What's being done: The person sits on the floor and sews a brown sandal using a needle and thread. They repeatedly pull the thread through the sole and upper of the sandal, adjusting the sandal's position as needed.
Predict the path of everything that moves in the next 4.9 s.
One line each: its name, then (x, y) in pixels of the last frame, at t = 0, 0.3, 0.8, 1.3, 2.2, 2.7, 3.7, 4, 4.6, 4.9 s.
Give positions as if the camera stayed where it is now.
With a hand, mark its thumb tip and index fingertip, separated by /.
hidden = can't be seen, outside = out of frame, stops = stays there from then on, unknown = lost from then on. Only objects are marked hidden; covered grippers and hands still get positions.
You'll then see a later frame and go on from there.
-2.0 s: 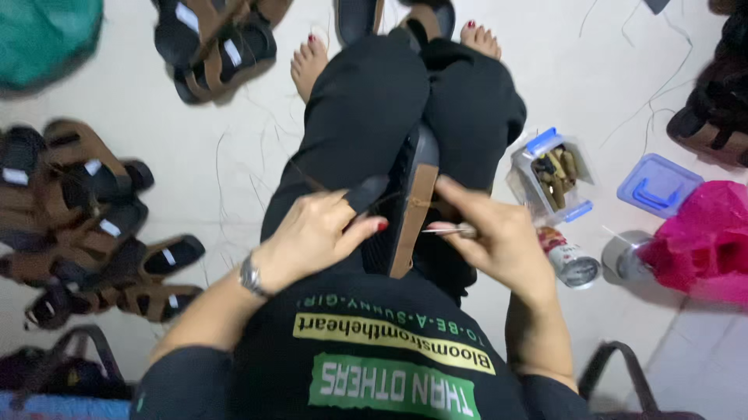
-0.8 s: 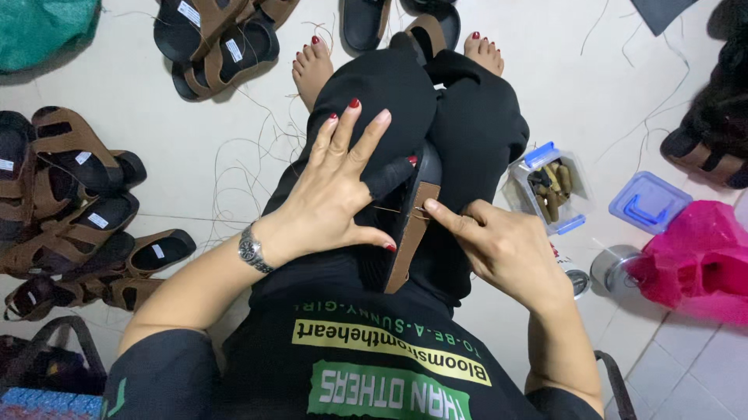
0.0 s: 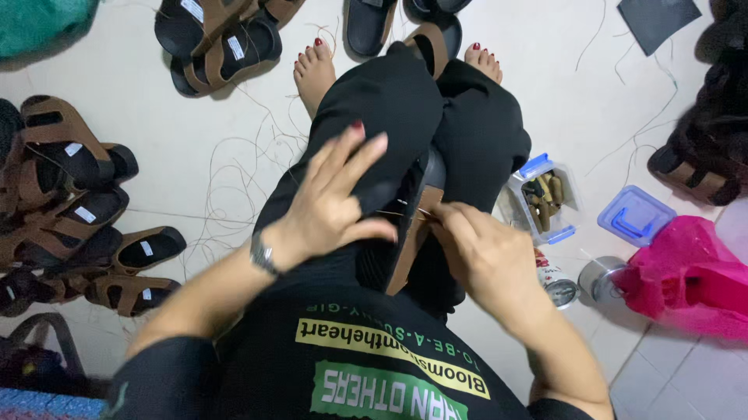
brown sandal with black sole: (413, 222) (408, 232) (419, 225) (414, 225) (410, 224) (410, 224) (414, 225) (414, 225) (412, 227) (406, 236)
sewing awl needle: (428, 215) (425, 219) (438, 223) (485, 254) (552, 258) (509, 242) (437, 213) (437, 212) (432, 207) (439, 217)
brown sewing thread: (397, 212) (395, 222) (405, 218) (435, 220) (403, 207) (426, 223) (443, 196) (442, 196) (439, 183) (437, 194)
left hand: (401, 239)/(345, 215) (383, 236)/(394, 214) (415, 248)/(401, 199) (397, 240)/(363, 234) (303, 176)/(295, 156) (377, 258)/(394, 243) (398, 252)/(355, 208) (404, 250)/(360, 200) (405, 248)/(357, 201) (385, 246)/(392, 235)
right hand: (436, 225)/(435, 207) (442, 237)/(442, 233) (466, 242)/(438, 221) (493, 275)/(482, 232) (575, 219)/(573, 246) (482, 244)/(478, 248) (468, 233)/(442, 205) (477, 232)/(440, 202) (443, 220)/(426, 195) (451, 228)/(450, 222)

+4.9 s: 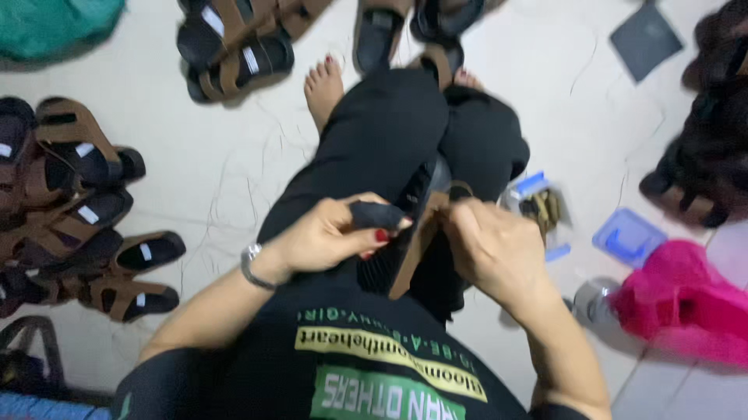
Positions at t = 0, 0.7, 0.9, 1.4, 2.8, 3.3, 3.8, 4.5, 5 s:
sewing awl needle: (444, 216) (521, 267) (515, 228) (473, 243) (468, 239) (509, 212) (448, 210) (440, 201) (443, 201)
brown sewing thread: (444, 190) (443, 213) (446, 214) (438, 217) (408, 215) (403, 238) (405, 208) (408, 203) (406, 219)
left hand: (394, 238)/(401, 229) (391, 232)/(369, 176) (404, 242)/(398, 181) (402, 245)/(395, 197) (393, 245)/(359, 240) (386, 269)/(351, 280) (402, 245)/(365, 205) (422, 245)/(380, 192) (399, 242)/(394, 231)
right hand: (456, 227)/(455, 221) (491, 268)/(499, 255) (487, 209)/(499, 192) (444, 231)/(443, 226) (453, 233)/(456, 227) (470, 198)/(468, 208) (472, 234)/(450, 204) (474, 234)/(441, 194) (459, 227)/(464, 217)

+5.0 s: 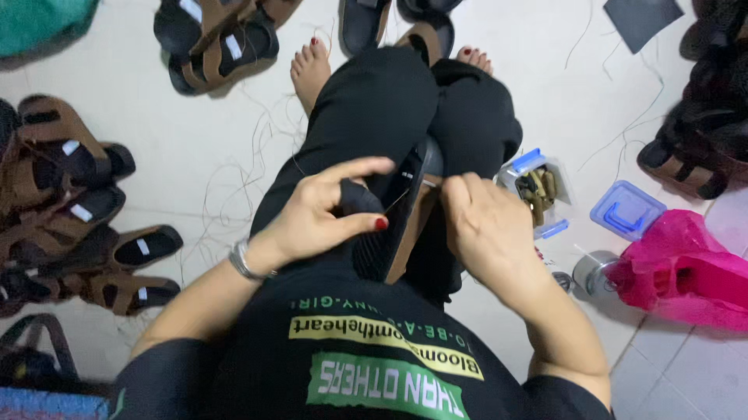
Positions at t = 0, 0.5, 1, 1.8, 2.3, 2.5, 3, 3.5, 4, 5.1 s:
sewing awl needle: (432, 183) (425, 188) (474, 212) (477, 205) (520, 162) (534, 156) (436, 183) (430, 177) (431, 176) (477, 204)
brown sewing thread: (395, 202) (409, 196) (424, 188) (431, 180) (436, 185) (436, 189) (422, 184) (417, 181) (410, 176) (426, 181)
left hand: (389, 225)/(383, 214) (408, 219)/(394, 193) (406, 222)/(366, 202) (386, 197)/(364, 201) (397, 223)/(362, 226) (367, 250)/(336, 261) (409, 233)/(375, 209) (419, 224)/(380, 207) (394, 216)/(374, 210) (401, 218)/(386, 150)
right hand: (450, 209)/(454, 198) (453, 205)/(436, 190) (437, 211)/(441, 203) (454, 197)/(452, 163) (479, 156)/(477, 166) (490, 161)/(486, 163) (476, 198)/(445, 182) (479, 195)/(436, 168) (453, 190)/(432, 170) (447, 200)/(451, 182)

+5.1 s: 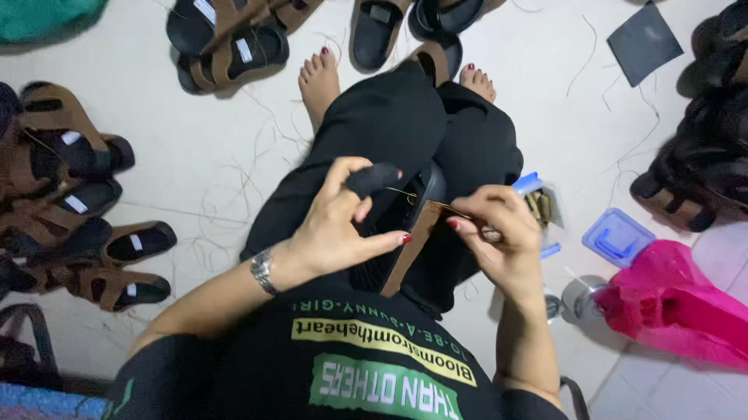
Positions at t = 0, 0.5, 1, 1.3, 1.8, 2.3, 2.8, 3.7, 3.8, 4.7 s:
sewing awl needle: (479, 228) (459, 225) (480, 233) (546, 189) (543, 199) (439, 205) (428, 197) (427, 208) (441, 217) (477, 267)
brown sewing thread: (430, 202) (429, 204) (418, 199) (414, 198) (411, 197) (449, 194) (445, 188) (450, 196) (450, 197) (444, 223)
left hand: (403, 237)/(392, 169) (378, 211)/(366, 217) (385, 252)/(369, 239) (406, 228)/(365, 223) (248, 158)/(241, 176) (418, 258)/(381, 227) (419, 242)/(385, 224) (411, 238)/(394, 218) (422, 237)/(378, 227) (416, 234)/(401, 185)
right hand: (450, 221)/(455, 204) (470, 220)/(462, 209) (457, 226)/(457, 221) (494, 191)/(490, 199) (543, 218)/(539, 194) (476, 228)/(443, 207) (447, 224)/(426, 205) (456, 242)/(434, 218) (491, 253)/(441, 211) (493, 290)/(472, 267)

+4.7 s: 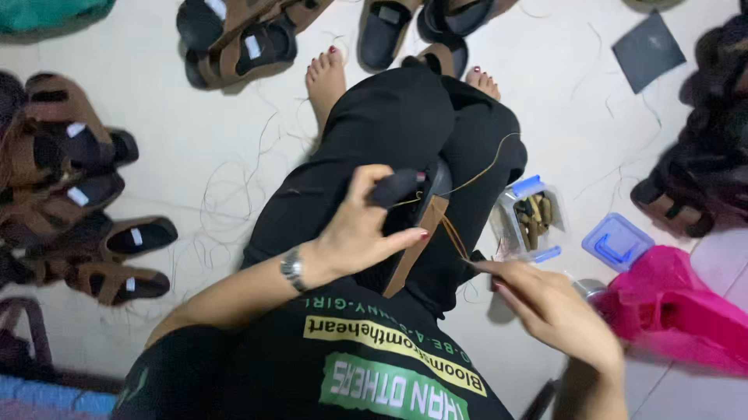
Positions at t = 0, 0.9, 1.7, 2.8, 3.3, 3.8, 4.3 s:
brown sandal with black sole: (420, 231) (412, 238) (416, 232) (412, 212) stops
sewing awl needle: (479, 266) (514, 212) (507, 246) (469, 242) hidden hidden hidden
brown sewing thread: (448, 222) (426, 202) (434, 213) (431, 226) (453, 228) (427, 222) (430, 218)
red thread snips: hidden hidden hidden (478, 188) (488, 187) (449, 217) (434, 203)
left hand: (419, 231)/(407, 182) (375, 207)/(363, 222) (406, 222)/(378, 210) (313, 140)/(313, 113) (481, 190)/(472, 205) (488, 294)/(468, 311) (482, 293)/(465, 308)
right hand: (495, 289)/(475, 266) (549, 220)/(547, 205) (470, 245)/(458, 256) (471, 231)/(469, 229) (487, 189)/(492, 182) (462, 226)/(467, 204) (444, 203)/(446, 189)

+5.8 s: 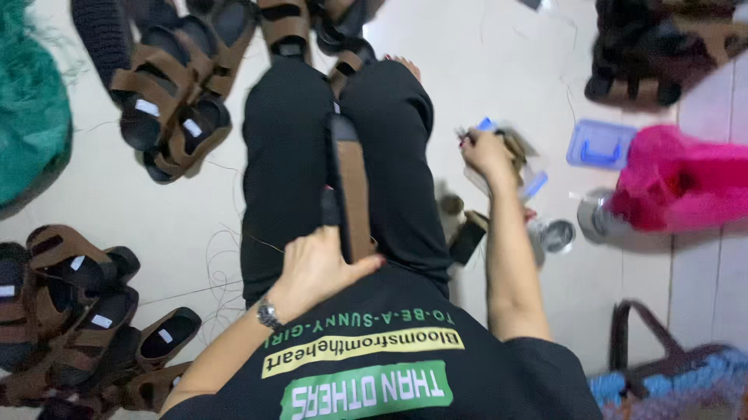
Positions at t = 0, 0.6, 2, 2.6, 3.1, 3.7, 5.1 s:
brown sandal with black sole: (349, 189) (310, 177) (316, 117) (341, 109) (358, 111) (372, 109) (366, 114)
sewing awl needle: hidden (465, 212) hidden (359, 204) (362, 194) (371, 198) (360, 199)
brown sewing thread: hidden hidden hidden hidden (287, 172) (321, 170) (356, 227)
red thread snips: (467, 138) (453, 158) stops
left hand: (385, 260)/(332, 223) (316, 259)/(289, 222) (326, 215)/(303, 181) (211, 165)/(179, 190) (347, 229)/(318, 202) (361, 222)/(330, 202) (336, 225)/(339, 210)
right hand: (465, 142)/(468, 132) (464, 219)/(463, 210) (321, 170)/(318, 135) (392, 213)/(357, 191) (398, 199)/(364, 191) (403, 202)/(367, 195) (402, 210)/(382, 198)

